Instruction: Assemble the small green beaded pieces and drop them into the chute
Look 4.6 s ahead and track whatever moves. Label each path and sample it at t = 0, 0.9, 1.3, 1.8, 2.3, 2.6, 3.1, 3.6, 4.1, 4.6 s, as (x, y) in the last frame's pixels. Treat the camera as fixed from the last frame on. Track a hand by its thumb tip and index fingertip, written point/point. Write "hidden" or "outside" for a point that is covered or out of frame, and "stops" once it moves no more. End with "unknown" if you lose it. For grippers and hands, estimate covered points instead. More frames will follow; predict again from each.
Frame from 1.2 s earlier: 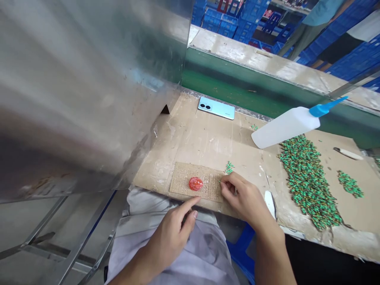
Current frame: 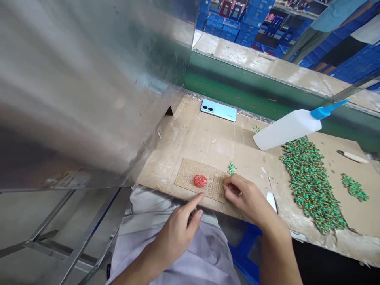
small green beaded piece: hidden (190, 216) (190, 215) (191, 223) (193, 230) (193, 231) (194, 231) (191, 229) stops
tiny green pin: (224, 186) (202, 218) (197, 212) hidden hidden hidden hidden hidden hidden hidden
left hand: (201, 210)/(204, 195) (194, 217)/(193, 214) (189, 216)/(192, 213) (190, 224)/(192, 219) (193, 231)/(195, 228) (194, 230)/(194, 230) (192, 234)/(193, 233) (189, 234)/(196, 228) (187, 228)/(189, 236) (186, 229)/(190, 233)
right hand: (227, 186)/(226, 191) (204, 219)/(204, 226) (199, 213)/(199, 221) (193, 220)/(194, 229) (193, 227)/(195, 237) (196, 230)/(195, 241) (191, 237)/(196, 240) (198, 235)/(193, 236) (194, 236)/(196, 244) (197, 233)/(192, 236)

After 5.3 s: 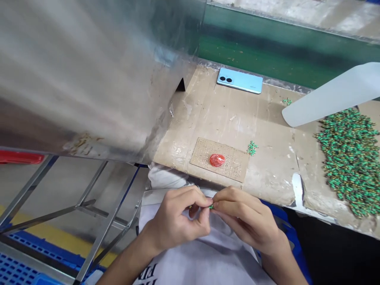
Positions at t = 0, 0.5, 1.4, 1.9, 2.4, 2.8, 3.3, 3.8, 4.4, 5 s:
small green beaded piece: (211, 207) (211, 205) (275, 150) hidden hidden hidden hidden hidden hidden hidden
small green beaded piece: hidden hidden hidden (205, 200) (203, 193) (201, 190) (206, 193) hidden hidden hidden
left hand: (203, 204)/(211, 211) (202, 204)/(211, 209) (196, 184)/(196, 195) (206, 191)/(206, 198) (203, 182)/(210, 190) (206, 189)/(204, 186) (209, 196)/(211, 191) (205, 199)/(211, 196) (211, 199)/(215, 197) (207, 197)/(213, 193)
right hand: (219, 212)/(212, 213) (220, 212)/(211, 215) (277, 154)/(276, 154) (264, 158)/(261, 154) (257, 155)/(254, 154) (259, 154)/(258, 155) (261, 154)/(257, 153) (215, 205)/(207, 202) (240, 186)/(235, 188) (251, 180)/(246, 184)

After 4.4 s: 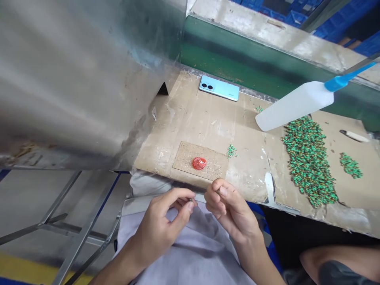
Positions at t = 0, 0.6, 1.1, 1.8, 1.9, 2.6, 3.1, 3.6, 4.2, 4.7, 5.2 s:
small green beaded piece: hidden hidden hidden hidden hidden hidden hidden hidden (205, 206) (202, 204) (186, 191)
left hand: (192, 204)/(195, 202) (188, 202)/(194, 198) (187, 201)/(192, 197) (190, 205)/(194, 202) (194, 213)/(197, 215) (190, 192)/(191, 194) (189, 193)/(193, 195) (186, 204)/(194, 203) (206, 203)/(210, 208) (205, 206)/(202, 207) (190, 192)/(195, 186)
right hand: (218, 189)/(214, 191) (227, 182)/(223, 187) (234, 191)/(229, 187) (239, 189)/(231, 187) (238, 188)/(227, 187) outside (303, 168)/(306, 166) (236, 155)/(233, 156) (212, 205)/(206, 208) (207, 204)/(204, 207) (215, 177)/(212, 181)

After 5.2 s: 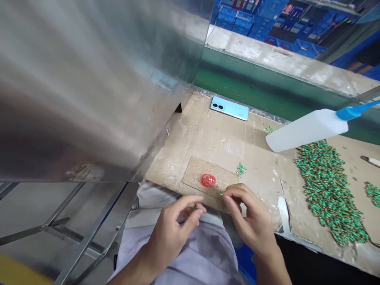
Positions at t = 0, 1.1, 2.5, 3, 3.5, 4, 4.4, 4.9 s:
small green beaded piece: (195, 208) hidden hidden hidden (208, 223) (208, 228) (208, 231) (209, 237)
tiny green pin: (221, 194) (235, 183) (233, 201) (235, 204) (222, 226) (215, 223) hidden hidden
left hand: (200, 211)/(205, 205) (194, 204)/(204, 202) (193, 203)/(203, 201) (194, 204)/(203, 202) (215, 226)/(210, 219) (209, 233)/(210, 226) (209, 233)/(209, 231) (207, 234)/(211, 237)
right hand: (227, 197)/(224, 201) (236, 186)/(234, 190) (235, 202)/(235, 208) (238, 204)/(239, 211) (224, 226)/(225, 234) (217, 224)/(218, 231) (211, 228)/(215, 239) (208, 232)/(214, 244)

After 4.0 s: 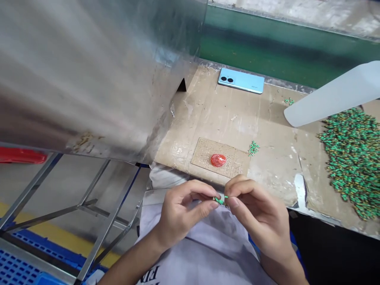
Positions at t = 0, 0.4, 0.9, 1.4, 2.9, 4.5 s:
small green beaded piece: (219, 201) (219, 204) (220, 210) (220, 212) (217, 210) hidden
left hand: (221, 206)/(221, 199) (220, 207)/(220, 205) (218, 207)/(222, 209) (223, 215)/(222, 215) (212, 214)/(214, 215) (196, 184)/(193, 209)
right hand: (228, 198)/(229, 204) (222, 202)/(227, 211) (219, 206)/(225, 216) (221, 211)/(227, 221) (225, 218)/(216, 221) (284, 167)/(279, 163)

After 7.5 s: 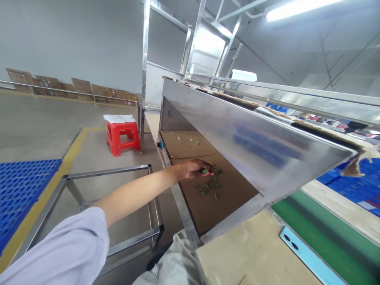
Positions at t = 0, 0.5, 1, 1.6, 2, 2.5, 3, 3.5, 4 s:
handful of green beaded pieces: (205, 170) hidden hidden outside outside outside outside outside outside

